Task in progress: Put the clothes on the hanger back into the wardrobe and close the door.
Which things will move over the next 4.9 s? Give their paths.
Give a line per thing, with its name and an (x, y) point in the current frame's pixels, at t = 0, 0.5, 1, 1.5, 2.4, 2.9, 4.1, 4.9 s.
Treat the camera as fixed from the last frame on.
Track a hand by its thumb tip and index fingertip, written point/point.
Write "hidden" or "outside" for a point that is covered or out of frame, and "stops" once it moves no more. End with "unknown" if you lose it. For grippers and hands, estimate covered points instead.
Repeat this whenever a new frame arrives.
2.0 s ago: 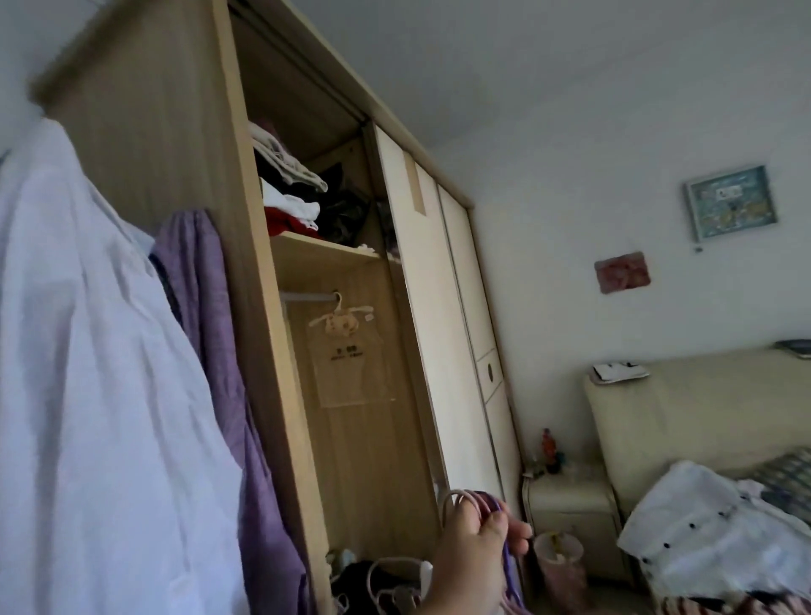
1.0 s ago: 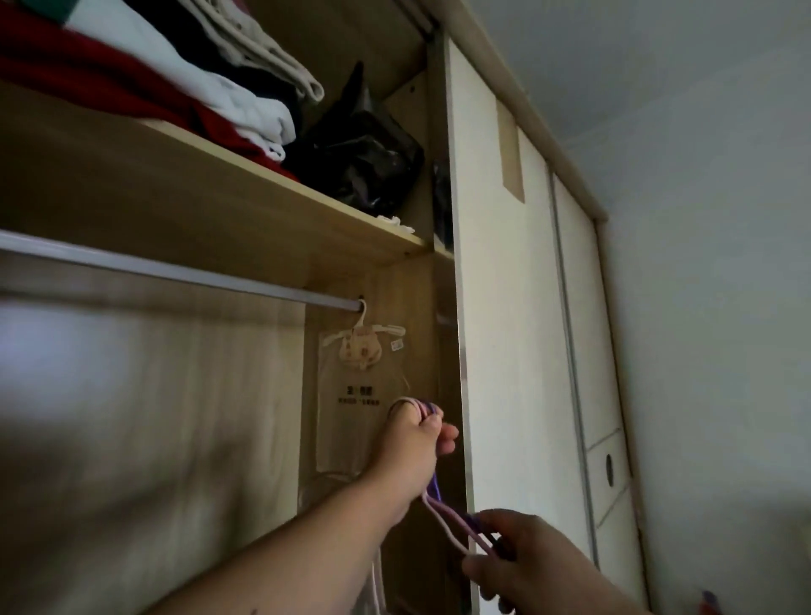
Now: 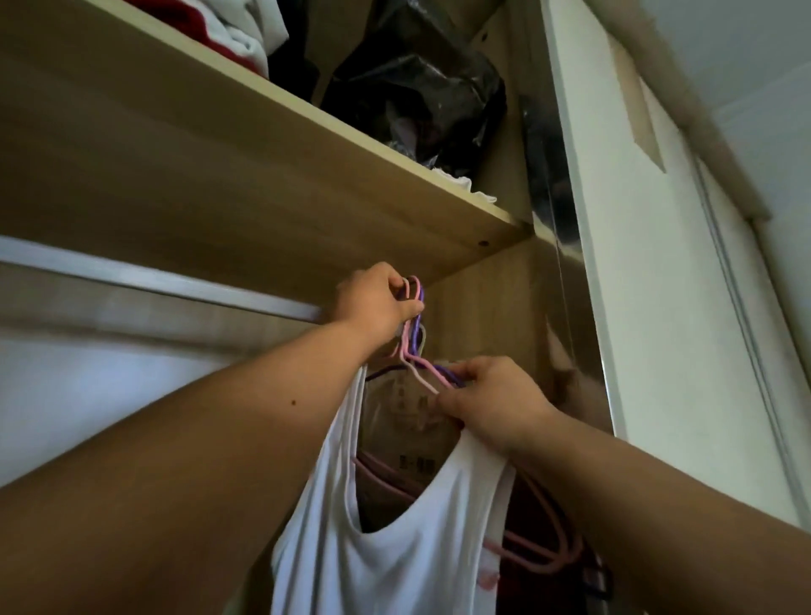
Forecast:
bunch of hangers with white tank top: (399, 520) (399, 482) (410, 501) (386, 551) stops
left hand: (421, 302)/(403, 289) (399, 323)/(387, 300) (398, 342)/(381, 316) (414, 355)/(410, 294) unknown
right hand: (426, 398)/(429, 395) (399, 385)/(402, 386) (396, 407)/(402, 380) (417, 431)/(432, 328) unknown

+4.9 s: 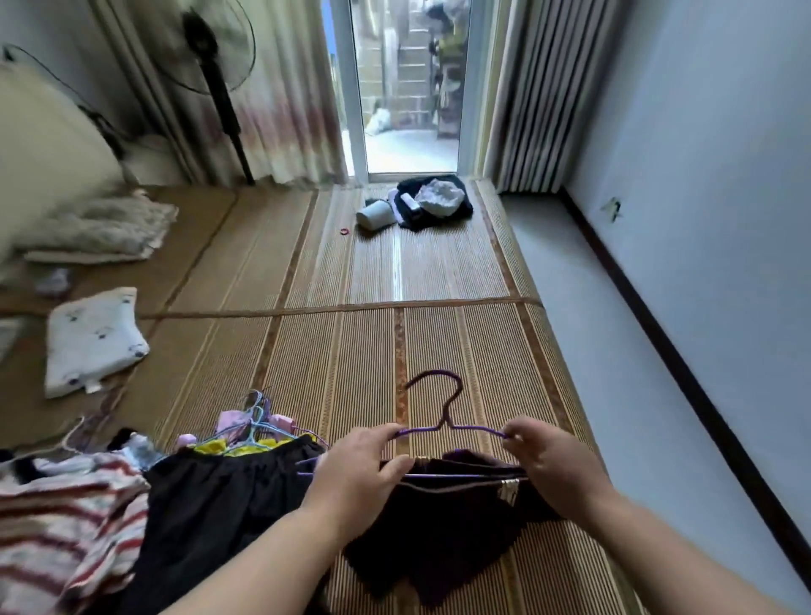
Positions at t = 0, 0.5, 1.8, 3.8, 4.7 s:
maroon side-striped trousers on purple hanger: (437, 520) (137, 566) hidden hidden hidden
left hand: (410, 448)/(405, 416) (65, 327)/(95, 310) unknown
right hand: (502, 440)/(502, 452) (237, 382)/(231, 371) unknown

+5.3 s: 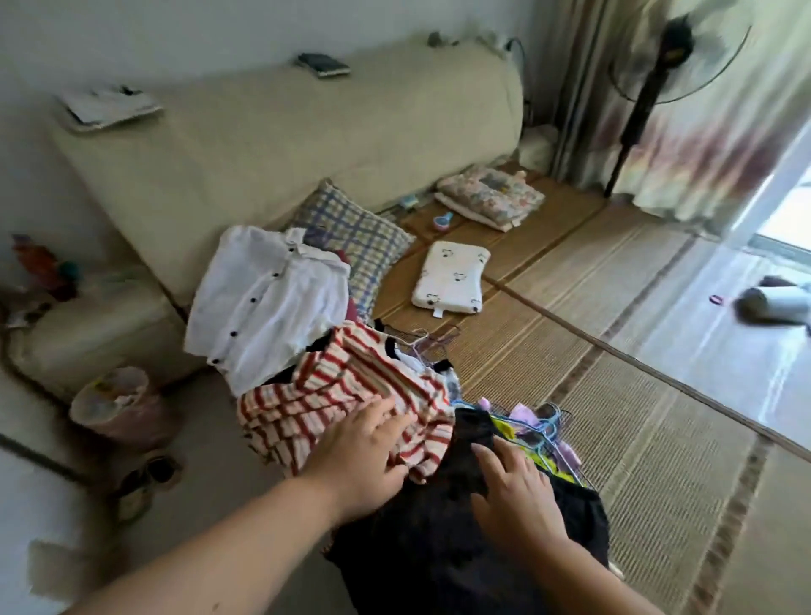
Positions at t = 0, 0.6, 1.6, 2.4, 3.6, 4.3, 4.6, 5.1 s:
bunch of hangers with black and yellow clothes: (450, 533) (450, 533) (517, 543) (521, 560) (508, 542) (508, 521) (496, 490) (520, 441)
left hand: (411, 456)/(418, 400) (489, 450)/(491, 425) (548, 445)/(542, 418) (554, 439)/(552, 440) (509, 422)/(517, 420) (511, 384)/(520, 397) (500, 327)/(506, 346) (526, 40)/(587, 65)
right hand: (468, 491)/(469, 436) (549, 471)/(567, 448) (552, 452)/(554, 461) (543, 454)/(540, 458) (539, 437)/(534, 434) (544, 432)/(538, 435) (545, 397)/(550, 414) (659, 204)/(692, 273)

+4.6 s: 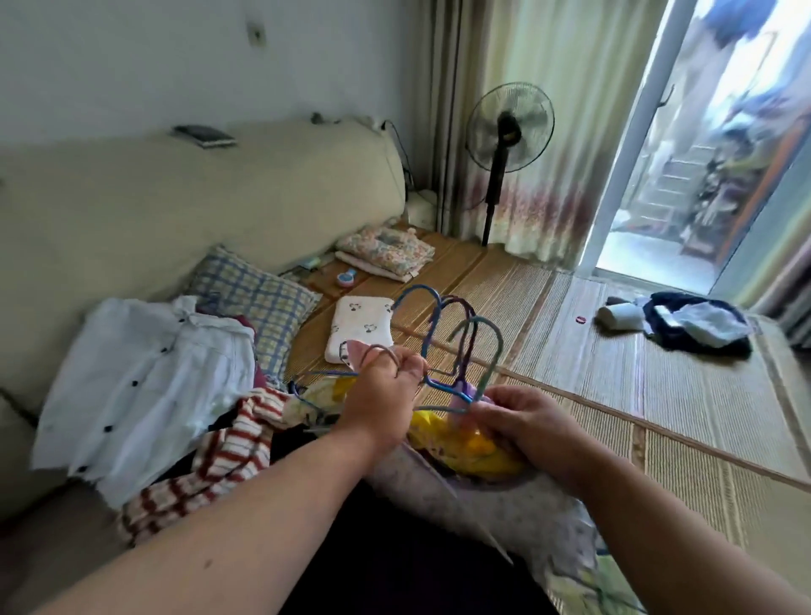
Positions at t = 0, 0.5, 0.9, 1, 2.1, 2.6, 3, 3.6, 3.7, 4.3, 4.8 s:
bunch of hangers with black and yellow clothes: (437, 526) (480, 537) (580, 442) (619, 442) hidden hidden hidden hidden hidden hidden hidden
left hand: (414, 352)/(422, 368) (394, 107)/(436, 122) outside outside unknown
right hand: (463, 409)/(469, 425) (505, 221)/(533, 262) (463, 146)/(454, 183) (447, 151)/(444, 207) unknown

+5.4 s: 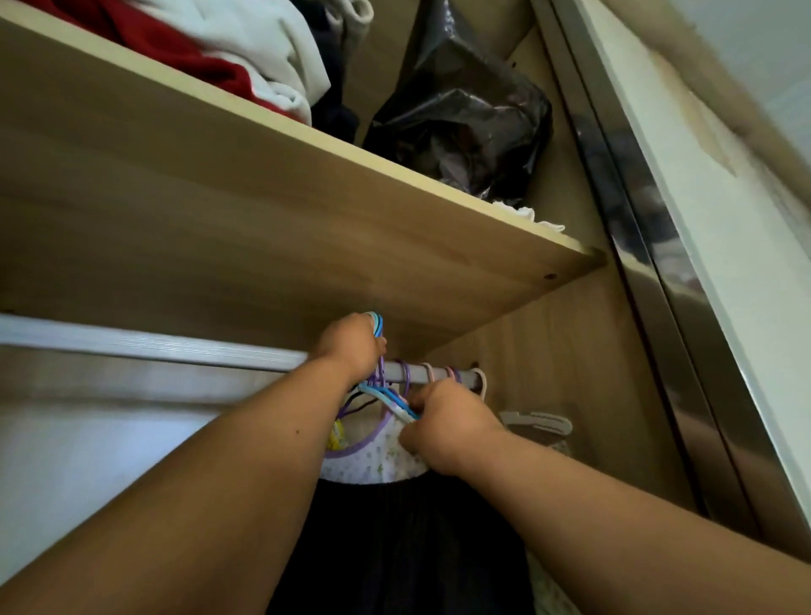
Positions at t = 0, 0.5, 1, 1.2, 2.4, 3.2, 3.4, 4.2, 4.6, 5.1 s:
bunch of hangers with black and yellow clothes: (399, 514) (366, 557) (367, 581) (359, 592) hidden hidden hidden hidden hidden hidden
left hand: (385, 339)/(372, 342) (376, 374)/(337, 353) (359, 382)/(352, 340) (345, 377)/(331, 345) unknown
right hand: (405, 430)/(405, 424) (364, 469)/(391, 448) (418, 461)/(403, 457) (417, 472)/(402, 456) unknown

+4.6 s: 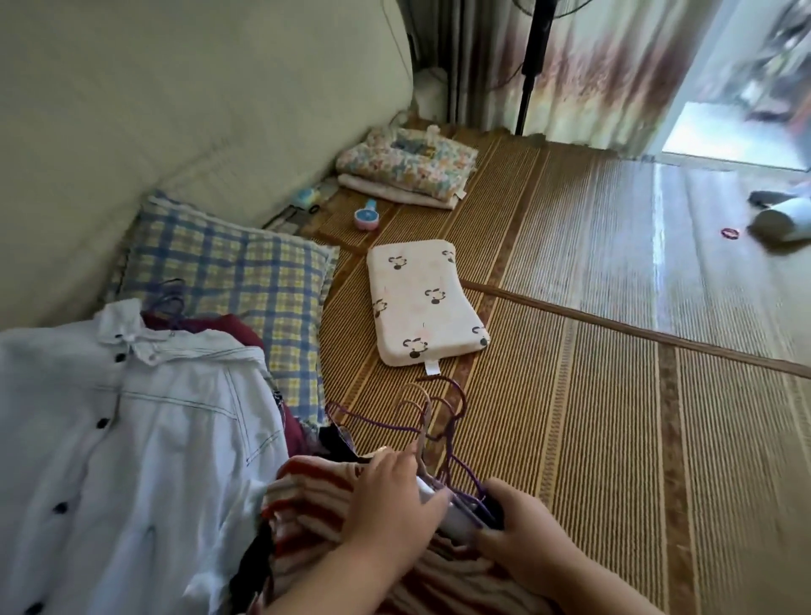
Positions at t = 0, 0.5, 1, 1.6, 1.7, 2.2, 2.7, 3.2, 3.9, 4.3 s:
bunch of hangers with red-striped shirt: (405, 552) outside hidden hidden hidden hidden hidden hidden hidden hidden
left hand: (449, 477)/(423, 446) (382, 423)/(388, 453) unknown
right hand: (459, 534)/(461, 509) outside/(451, 591) unknown

